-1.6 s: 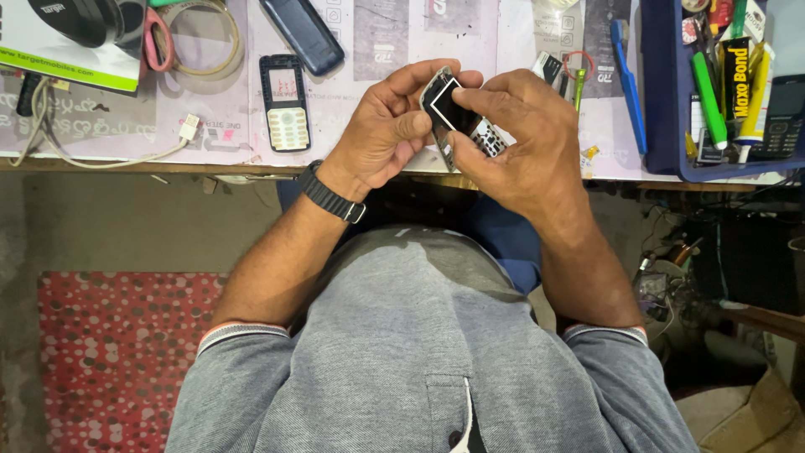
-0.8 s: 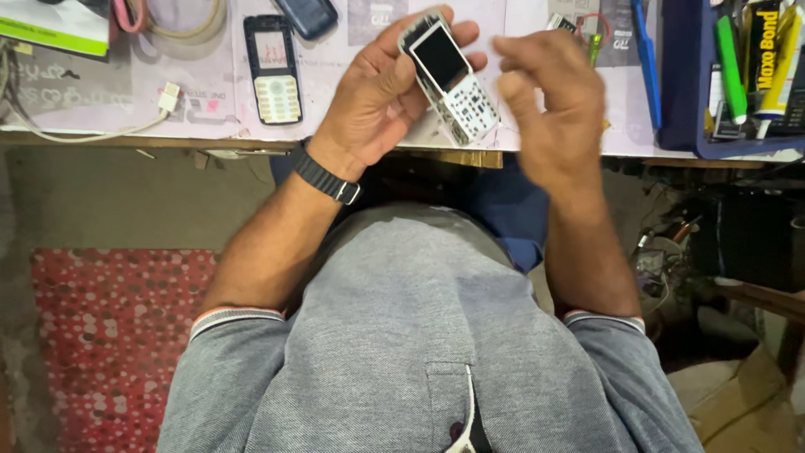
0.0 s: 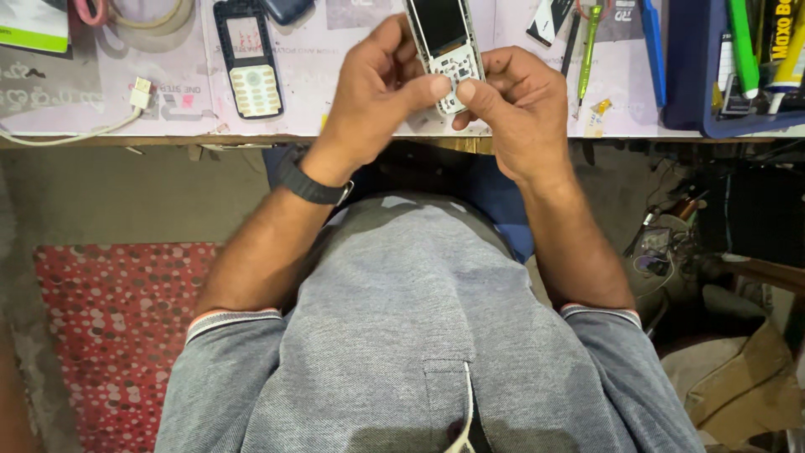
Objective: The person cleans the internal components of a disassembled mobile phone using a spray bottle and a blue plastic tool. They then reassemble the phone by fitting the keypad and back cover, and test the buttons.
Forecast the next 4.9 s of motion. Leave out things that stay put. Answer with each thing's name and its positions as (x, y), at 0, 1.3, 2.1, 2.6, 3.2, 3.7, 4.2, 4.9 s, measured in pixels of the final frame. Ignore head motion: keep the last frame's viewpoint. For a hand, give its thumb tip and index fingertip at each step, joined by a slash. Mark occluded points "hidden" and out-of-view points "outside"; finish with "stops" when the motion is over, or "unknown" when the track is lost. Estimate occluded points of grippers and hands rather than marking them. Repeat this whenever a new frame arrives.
opened phone body with screen and white keypad board: (447, 48) (443, 63) (440, 54) (447, 54) (448, 55) (459, 61) (464, 70) (462, 71)
left hand: (443, 80)/(446, 34) (438, 76)/(432, 70) (438, 74)/(436, 58) (431, 99)/(445, 31) (429, 95)/(444, 28) (428, 99)/(447, 42) (438, 94)/(438, 84) (436, 90)/(437, 84)
right hand: (464, 82)/(462, 70) (449, 83)/(429, 89) (453, 75)/(487, 20) (459, 67)/outside (443, 109)/(459, 98) (448, 65)/(476, 3) (446, 66)/(466, 34) (467, 39)/(465, 27)

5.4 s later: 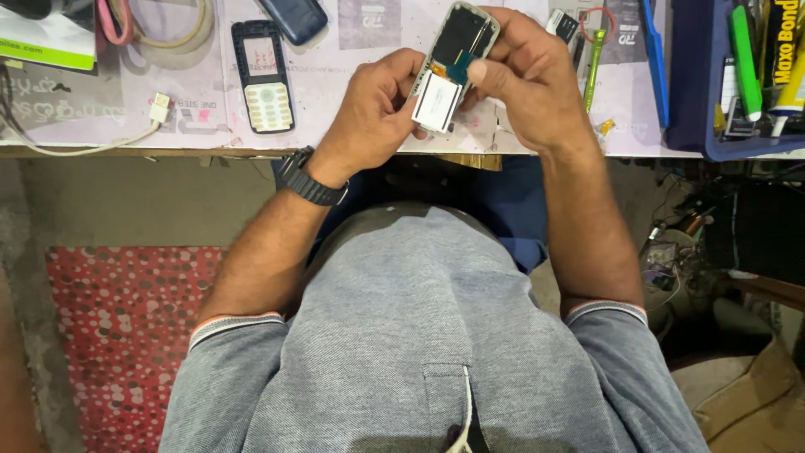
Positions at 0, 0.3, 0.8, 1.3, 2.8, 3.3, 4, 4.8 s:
opened phone body with screen and white keypad board: (452, 68) (448, 70) (441, 67) (433, 96) (431, 99) (432, 95) (426, 64) (385, 42)
left hand: (435, 91)/(443, 79) (433, 96)/(441, 75) (438, 98)/(442, 75) (426, 75)/(419, 44) (431, 90)/(427, 88) (431, 72)/(429, 75) (415, 52)/(411, 47) (362, 16)/(416, 13)
right hand: (476, 67)/(464, 25) (463, 73)/(458, 31) (461, 70)/(453, 41) (454, 82)/(444, 71) (434, 95)/(437, 92) (444, 88)/(446, 91) (438, 113)/(451, 50) (401, 105)/(410, 53)

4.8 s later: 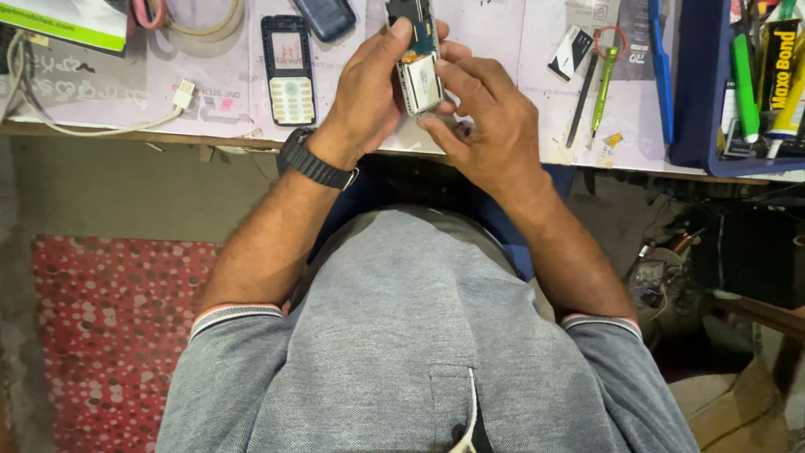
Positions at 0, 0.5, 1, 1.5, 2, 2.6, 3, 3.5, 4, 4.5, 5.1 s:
opened phone body with screen and white keypad board: (414, 53) (431, 90) (510, 86) (499, 82) (459, 100) (443, 85) (453, 90) (447, 90) (209, 55) (328, 64) (413, 69)
dark phone front cover with keypad: (288, 70) (288, 70) (288, 70) (288, 70) (288, 70) (288, 70) (288, 70) (288, 70) (299, 71) (410, 68) (513, 64)
left hand: (395, 26)/(444, 28) (417, 60)/(451, 56) (525, 17)/(536, 65) (524, 36)/(532, 66) (443, 64)/(471, 93) (431, 71)/(449, 75) (447, 92)/(456, 81) (440, 92)/(454, 72) (179, 45)/(185, 23) (310, 47)/(328, 34) (427, 60)/(414, 12)
right hand: (424, 114)/(440, 65) (425, 155)/(442, 89) (568, 55)/(506, 34) (575, 62)/(549, 25) (492, 80)/(494, 36) (459, 60)/(461, 25) (441, 56)/(451, 33) (488, 10)/(473, 22) (287, 120)/(311, 54) (419, 103)/(434, 42) (503, 106)/(548, 50)

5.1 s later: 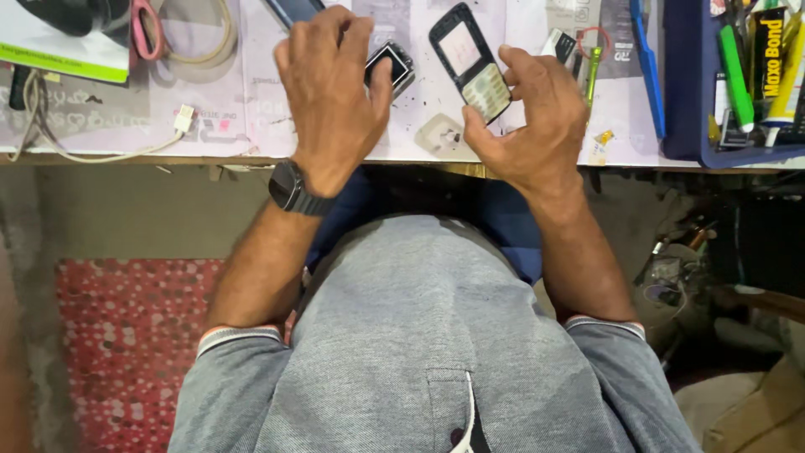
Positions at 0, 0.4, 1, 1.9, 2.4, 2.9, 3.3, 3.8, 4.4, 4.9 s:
opened phone body with screen and white keypad board: (381, 78) (345, 80) stops
dark phone front cover with keypad: (470, 64) (390, 72) (430, 90) (415, 97) (408, 111) (411, 102) (404, 100) (402, 99) (401, 88) (383, 118)
blue toothbrush: (648, 69) (648, 69) (648, 69) (588, 46) (456, 103) (452, 116) (479, 98) (479, 100) (535, 63) (451, 112)
left hand: (391, 68)/(371, 24) (388, 53)/(411, 20) (442, 79)/(457, 68) (375, 60)/(444, 49) (360, 54)/(451, 51) (359, 45)/(452, 50) (356, 42)/(451, 49) (357, 41)/(445, 48) (409, 68)/(425, 56) (369, 59)/(456, 95)
right hand: (470, 105)/(502, 47) (432, 113)/(457, 67) (538, 52)/(543, 45) (589, 71)/(586, 50) (457, 109)/(456, 91) (465, 114)/(464, 101) (477, 115)/(479, 100) (470, 115)/(478, 102) (533, 77)/(535, 75) (464, 111)/(475, 100)

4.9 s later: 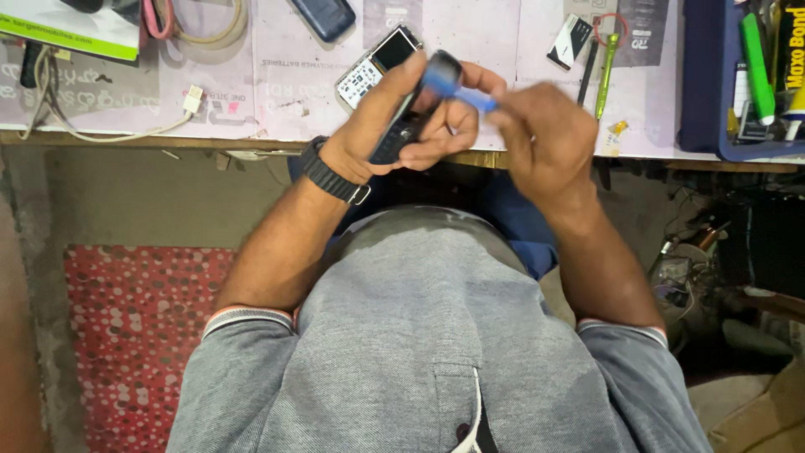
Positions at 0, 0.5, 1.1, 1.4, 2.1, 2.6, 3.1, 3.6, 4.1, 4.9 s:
opened phone body with screen and white keypad board: (379, 68) (379, 68) (379, 68) (379, 68) (394, 66) (423, 65) (419, 72) (420, 68) (432, 79) (439, 80)
dark phone front cover with keypad: (413, 111) (411, 92) (477, 100) (493, 97) (542, 76) (516, 75) (501, 69) (488, 60) (470, 67) (448, 74)
blue toothbrush: (493, 107) (536, 78) (636, 60) stops
left hand: (407, 48)/(488, 91) (409, 37)/(467, 64) (479, 94)/(473, 70) (477, 86)/(471, 62) (404, 78)/(380, 50) (442, 61)/(424, 47) (399, 27)/(435, 35) (393, 29)/(435, 31) (419, 55)/(444, 33) (425, 68)/(439, 32)
right hand: (495, 108)/(507, 98) (546, 88)/(551, 82) (577, 92)/(604, 61) (485, 112)/(484, 68) (571, 85)/(542, 40) (552, 83)/(522, 36) (529, 76)/(499, 41) (525, 60)/(483, 37) (483, 84)/(471, 42) (435, 120)/(449, 51)

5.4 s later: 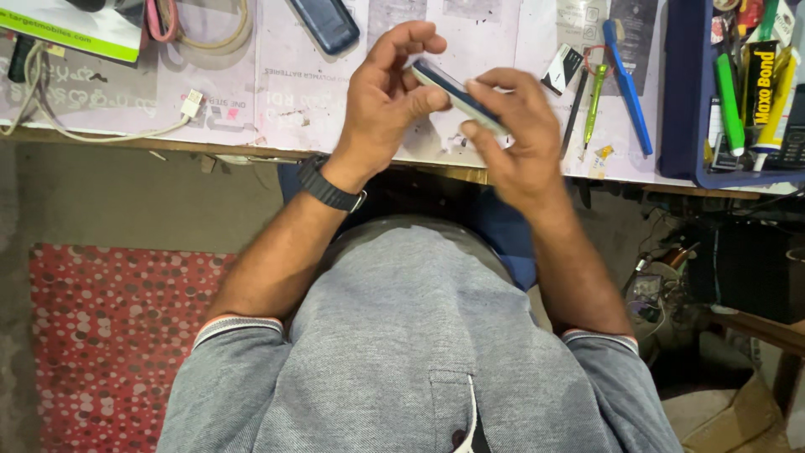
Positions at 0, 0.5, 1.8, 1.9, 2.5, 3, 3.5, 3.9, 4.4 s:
opened phone body with screen and white keypad board: (458, 102) (484, 112) (492, 133) (491, 129) (489, 108) (484, 113) (496, 108) (481, 96) (473, 86)
dark phone front cover with keypad: (460, 93) (484, 102) (488, 122) (488, 118) (487, 123) (481, 124) (493, 116) (477, 108) (468, 99)
left hand: (440, 96)/(434, 44) (462, 123)/(462, 79) (470, 139)/(466, 103) (469, 132)/(464, 98) (476, 133)/(475, 89) (477, 129)/(474, 100) (458, 129)/(471, 92) (427, 97)/(449, 75) (417, 75)/(436, 59)
right hand: (459, 126)/(470, 82) (500, 124)/(506, 95) (500, 140)/(513, 114) (496, 141)/(514, 107) (495, 128)/(511, 100) (492, 127)/(501, 105) (530, 123)/(520, 96) (527, 124)/(515, 89) (498, 127)/(506, 88)

